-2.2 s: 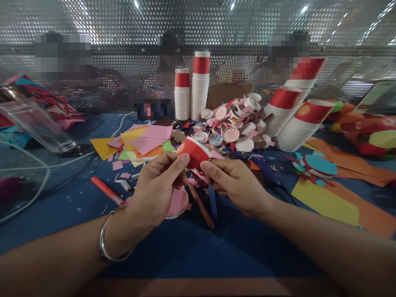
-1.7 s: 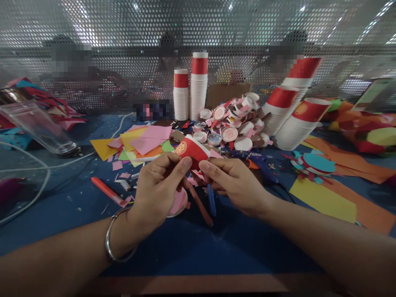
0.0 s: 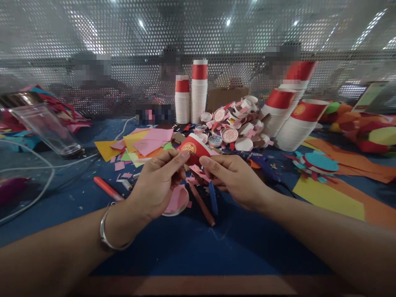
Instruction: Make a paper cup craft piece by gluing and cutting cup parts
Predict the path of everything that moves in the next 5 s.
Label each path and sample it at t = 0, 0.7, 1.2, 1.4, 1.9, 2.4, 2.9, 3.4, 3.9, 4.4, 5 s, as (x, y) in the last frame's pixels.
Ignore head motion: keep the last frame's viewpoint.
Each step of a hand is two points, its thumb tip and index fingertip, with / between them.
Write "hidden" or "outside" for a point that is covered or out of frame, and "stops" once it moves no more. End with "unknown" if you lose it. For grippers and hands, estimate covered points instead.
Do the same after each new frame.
left hand: (195, 151)/(187, 159) (188, 144)/(188, 155) (192, 151)/(186, 156) (191, 150)/(185, 156) (192, 149)/(185, 156) (194, 151)/(186, 157) (192, 154)/(190, 162) (197, 155)/(192, 164) (188, 148)/(184, 154) (191, 151)/(186, 156) (195, 156)/(192, 164)

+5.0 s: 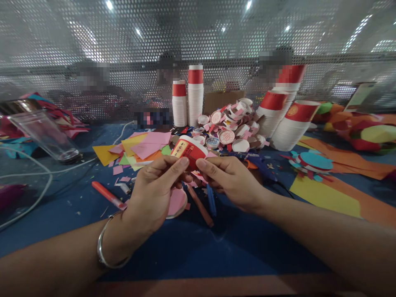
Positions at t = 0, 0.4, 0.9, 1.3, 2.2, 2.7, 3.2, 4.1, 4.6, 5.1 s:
small metal snips: hidden hidden hidden hidden hidden hidden hidden (207, 158) (205, 160) (192, 161)
left hand: (192, 158)/(189, 167) (196, 163)/(191, 174) (191, 154)/(181, 162) (195, 161)/(184, 168) (200, 167)/(188, 178) (201, 167)/(191, 179) (202, 168)/(192, 180) (199, 172)/(194, 176) (198, 164)/(192, 170) (187, 156)/(183, 160)
right hand: (195, 162)/(212, 181) (195, 162)/(211, 182) (195, 162)/(213, 182) (194, 165)/(212, 182) (195, 163)/(212, 184) (194, 162)/(210, 184) (194, 161)/(207, 183) (196, 163)/(201, 171) (192, 170)/(201, 174) (195, 163)/(199, 173)

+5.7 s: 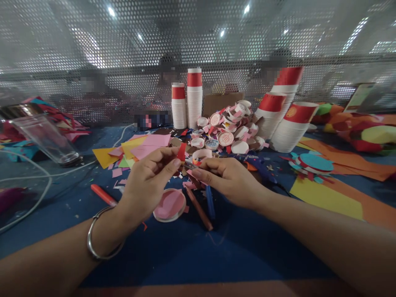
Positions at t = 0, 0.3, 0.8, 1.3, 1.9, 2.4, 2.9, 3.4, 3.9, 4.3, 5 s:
red and white paper cup piece: (181, 153) (180, 160) (188, 168) (191, 162) (180, 151) (180, 153) (193, 156) (192, 172) (181, 167) stops
small metal snips: (194, 167) (202, 164) (208, 156) (211, 152) (197, 156) (192, 159) (196, 158) (202, 157) (193, 160) stops
left hand: (183, 160)/(185, 153) (172, 163)/(174, 161) (179, 170)/(180, 173) (193, 172)/(188, 168) (180, 153)/(175, 154) (184, 158)/(179, 160) (185, 175)/(199, 174) (198, 168)/(192, 169) (187, 157)/(182, 158) (187, 157)/(181, 159) (189, 157)/(183, 161)
right hand: (190, 171)/(203, 186) (197, 158)/(201, 171) (197, 161)/(200, 163) (200, 160)/(203, 160) (198, 160)/(201, 171) (194, 165)/(197, 165) (191, 160)/(203, 168) (190, 168)/(200, 170) (193, 163)/(198, 174) (192, 168)/(200, 179) (195, 167)/(203, 182)

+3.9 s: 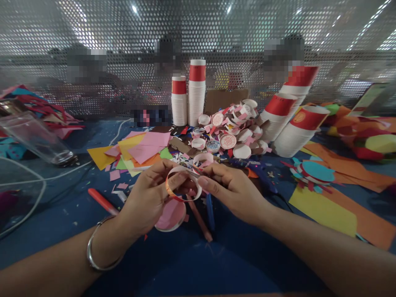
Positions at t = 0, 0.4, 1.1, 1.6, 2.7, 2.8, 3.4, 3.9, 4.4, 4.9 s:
red and white paper cup piece: (184, 184) (182, 187) (184, 186) (186, 185) (186, 179) (180, 175) (184, 185) (182, 183) (185, 187) (184, 189)
left hand: (191, 174)/(185, 172) (191, 175)/(183, 175) (193, 175)/(185, 176) (193, 174)/(185, 176) (195, 169)/(189, 175) (196, 170)/(192, 177) (200, 177)/(196, 185) (195, 173)/(192, 177) (198, 176)/(193, 180) (199, 180)/(196, 188)
right hand: (196, 179)/(201, 187) (195, 184)/(202, 191) (198, 183)/(205, 194) (199, 181)/(206, 194) (199, 175)/(215, 193) (199, 174)/(216, 193) (200, 180)/(213, 196) (200, 180)/(210, 195) (200, 181)/(212, 195) (199, 181)/(213, 195)

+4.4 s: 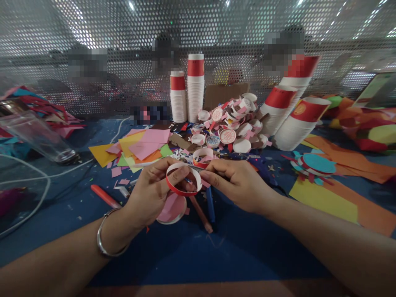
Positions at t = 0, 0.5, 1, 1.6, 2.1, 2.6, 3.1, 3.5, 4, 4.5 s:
red and white paper cup piece: (184, 179) (183, 181) (183, 182) (187, 172) (193, 163) (182, 158) (187, 160) (188, 161) (187, 159) (188, 165)
small metal snips: (197, 169) (197, 169) (198, 170) (204, 163) (210, 164) (197, 167) (199, 170) stops
left hand: (197, 168)/(192, 173) (197, 172)/(195, 180) (196, 173)/(193, 182) (194, 171)/(190, 174) (186, 161)/(185, 165) (186, 166)/(182, 170) (185, 174)/(185, 177) (184, 172)/(183, 174) (185, 171)/(181, 171) (182, 177)/(179, 175)
right hand: (198, 173)/(211, 188) (198, 174)/(212, 187) (198, 176)/(212, 188) (198, 173)/(205, 177) (196, 174)/(202, 175) (193, 176)/(198, 182) (195, 174)/(208, 191) (195, 177)/(199, 191) (194, 176)/(204, 191) (196, 173)/(215, 190)

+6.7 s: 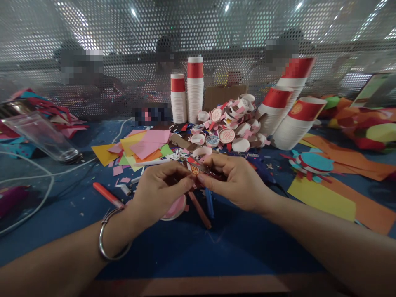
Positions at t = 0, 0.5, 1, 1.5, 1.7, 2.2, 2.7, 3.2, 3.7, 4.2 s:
red and white paper cup piece: (194, 169) (191, 166) (180, 155) (180, 156) (180, 155) (183, 157) (184, 159) (191, 162) (188, 165) (188, 171)
small metal snips: (207, 168) (203, 166) (195, 163) (196, 162) (196, 163) (197, 164) (199, 161) (204, 164) (201, 167) (199, 168)
left hand: (196, 180)/(196, 182) (197, 171)/(195, 173) (187, 160)/(182, 161) (189, 161)/(184, 165) (186, 162)/(181, 164) (192, 166)/(187, 166) (190, 164)/(185, 165) (198, 172)/(194, 174) (198, 170)/(190, 175) (198, 170)/(190, 178)
right hand: (196, 180)/(201, 180) (196, 176)/(199, 174) (192, 174)/(197, 172) (191, 174)/(196, 172) (190, 176)/(196, 173) (191, 173)/(199, 175) (193, 172)/(200, 172) (196, 172)/(199, 173) (196, 176)/(199, 176) (196, 179)/(198, 178)

